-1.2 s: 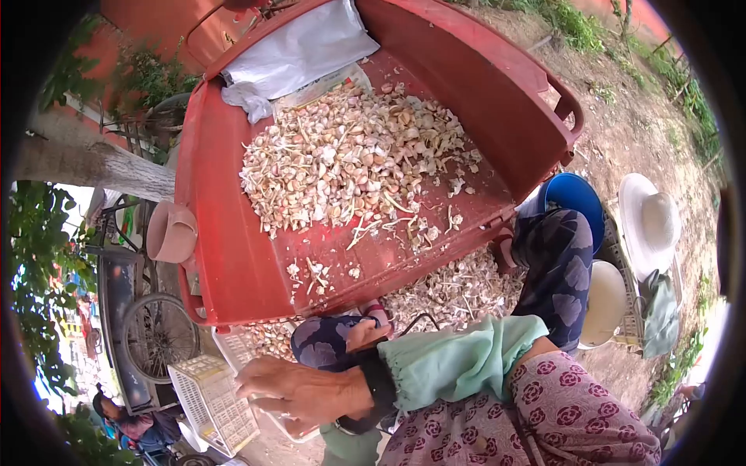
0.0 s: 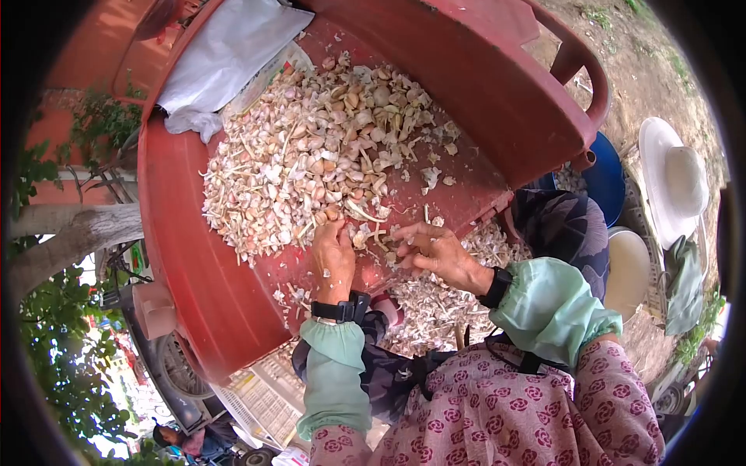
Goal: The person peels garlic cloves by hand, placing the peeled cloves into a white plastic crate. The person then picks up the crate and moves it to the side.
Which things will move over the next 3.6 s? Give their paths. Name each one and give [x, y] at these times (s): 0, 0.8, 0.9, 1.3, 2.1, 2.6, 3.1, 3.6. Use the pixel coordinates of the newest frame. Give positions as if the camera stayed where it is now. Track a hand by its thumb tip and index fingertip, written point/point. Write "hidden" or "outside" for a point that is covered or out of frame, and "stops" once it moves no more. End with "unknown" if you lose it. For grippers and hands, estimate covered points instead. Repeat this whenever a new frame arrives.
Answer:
orange-tan garlic clove: hidden hidden hidden [329, 216] [331, 213] [335, 242] hidden hidden
beige garlic clove: hidden hidden hidden hidden [437, 245] [423, 255] [421, 261] [422, 251]
left hand: [341, 233]/[340, 223] [358, 266]/[354, 258] [366, 280]/[365, 271] outside [336, 224]/[330, 218] [338, 249]/[334, 235] outside [344, 236]/[339, 224]
right hand: [407, 259]/[396, 238] [410, 273]/[398, 255] [413, 275]/[400, 254] [416, 274]/[397, 256] [437, 225]/[415, 228] [425, 245]/[406, 244] [424, 252]/[403, 251] [440, 235]/[413, 231]

